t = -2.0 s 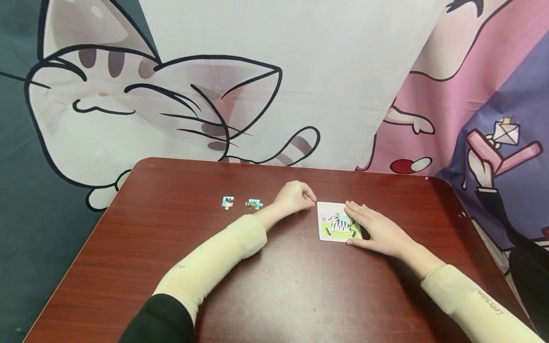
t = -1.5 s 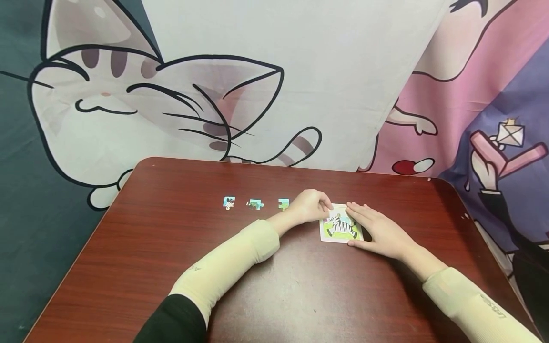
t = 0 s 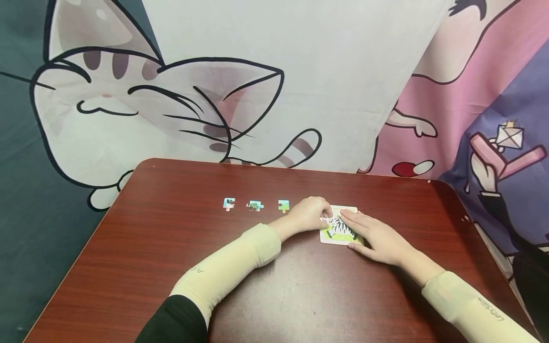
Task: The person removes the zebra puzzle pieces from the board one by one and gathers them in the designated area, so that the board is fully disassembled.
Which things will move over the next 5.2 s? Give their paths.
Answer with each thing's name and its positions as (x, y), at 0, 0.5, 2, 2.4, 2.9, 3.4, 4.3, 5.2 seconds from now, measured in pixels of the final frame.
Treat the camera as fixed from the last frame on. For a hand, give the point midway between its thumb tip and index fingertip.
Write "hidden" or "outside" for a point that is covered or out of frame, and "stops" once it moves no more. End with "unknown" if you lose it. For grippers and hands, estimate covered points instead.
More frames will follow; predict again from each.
pink puzzle piece with zebra face: (330, 222) (330, 222) (332, 222) (331, 223) (331, 223) (332, 225) (330, 223) (284, 222)
left hand: (330, 222) (330, 223) (330, 219) (330, 220) (329, 219) (334, 222) (333, 220) (286, 218)

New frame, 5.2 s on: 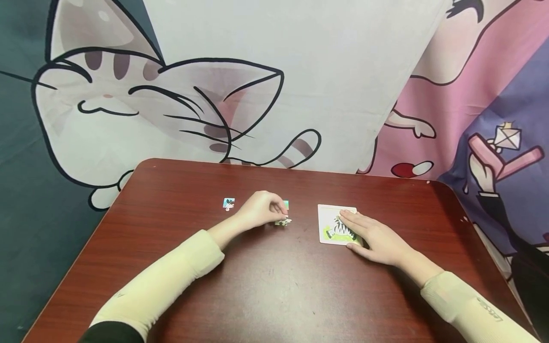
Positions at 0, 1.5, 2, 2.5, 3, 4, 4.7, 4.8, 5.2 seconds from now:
pink puzzle piece with zebra face: (283, 222) (226, 226) stops
left hand: (285, 218) (225, 220) (226, 220) (225, 220) (229, 215) (301, 211) (325, 214) (327, 214) (333, 214)

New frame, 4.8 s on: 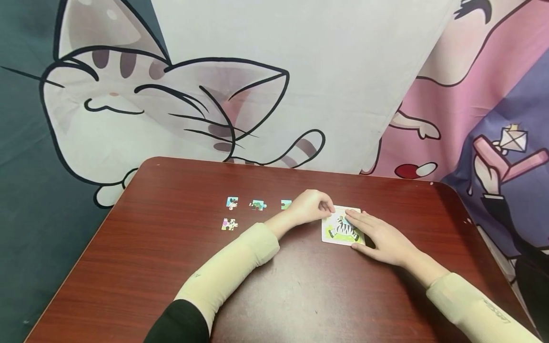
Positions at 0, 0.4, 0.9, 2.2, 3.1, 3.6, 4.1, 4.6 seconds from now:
left hand: (331, 214) (336, 214) (339, 216) (343, 222) (344, 222) (344, 219) stops

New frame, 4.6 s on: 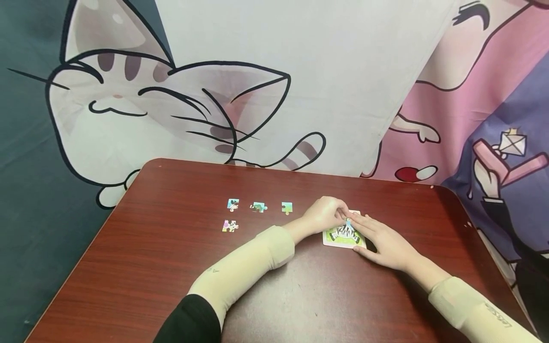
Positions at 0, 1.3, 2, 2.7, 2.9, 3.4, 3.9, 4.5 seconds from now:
zebra-striped puzzle piece: (347, 226) (297, 231) (263, 229) (258, 227) stops
left hand: (346, 220) (299, 224) (263, 222) (258, 219) (259, 221) (258, 219) stops

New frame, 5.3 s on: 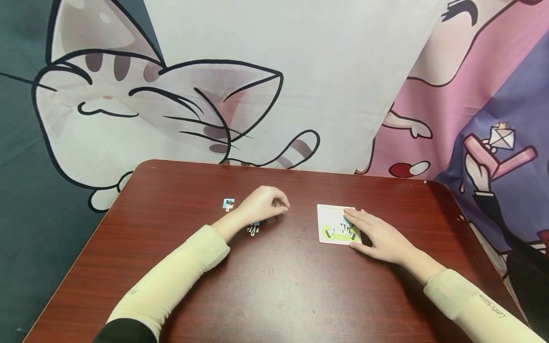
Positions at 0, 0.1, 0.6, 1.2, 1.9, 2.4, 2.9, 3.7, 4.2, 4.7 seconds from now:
left hand: (287, 210) (291, 210) (312, 211) (334, 216) (343, 218) (345, 223) (345, 224) (347, 223) (350, 220) (345, 215)

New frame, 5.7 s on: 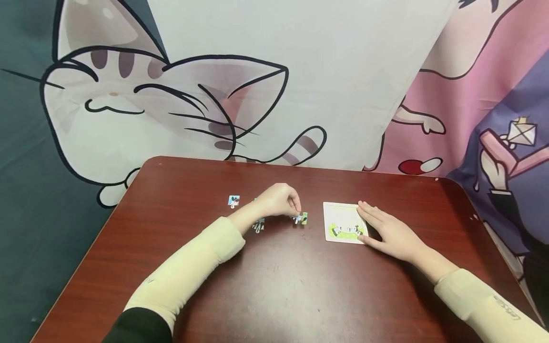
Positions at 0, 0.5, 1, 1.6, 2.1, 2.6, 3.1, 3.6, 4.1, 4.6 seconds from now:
blue-green puzzle piece with zebra tail: (300, 218) (289, 222) stops
left hand: (298, 214) (285, 219) (283, 220) (283, 221) (285, 217) (308, 216) (326, 219) (334, 222) (336, 225) (338, 232)

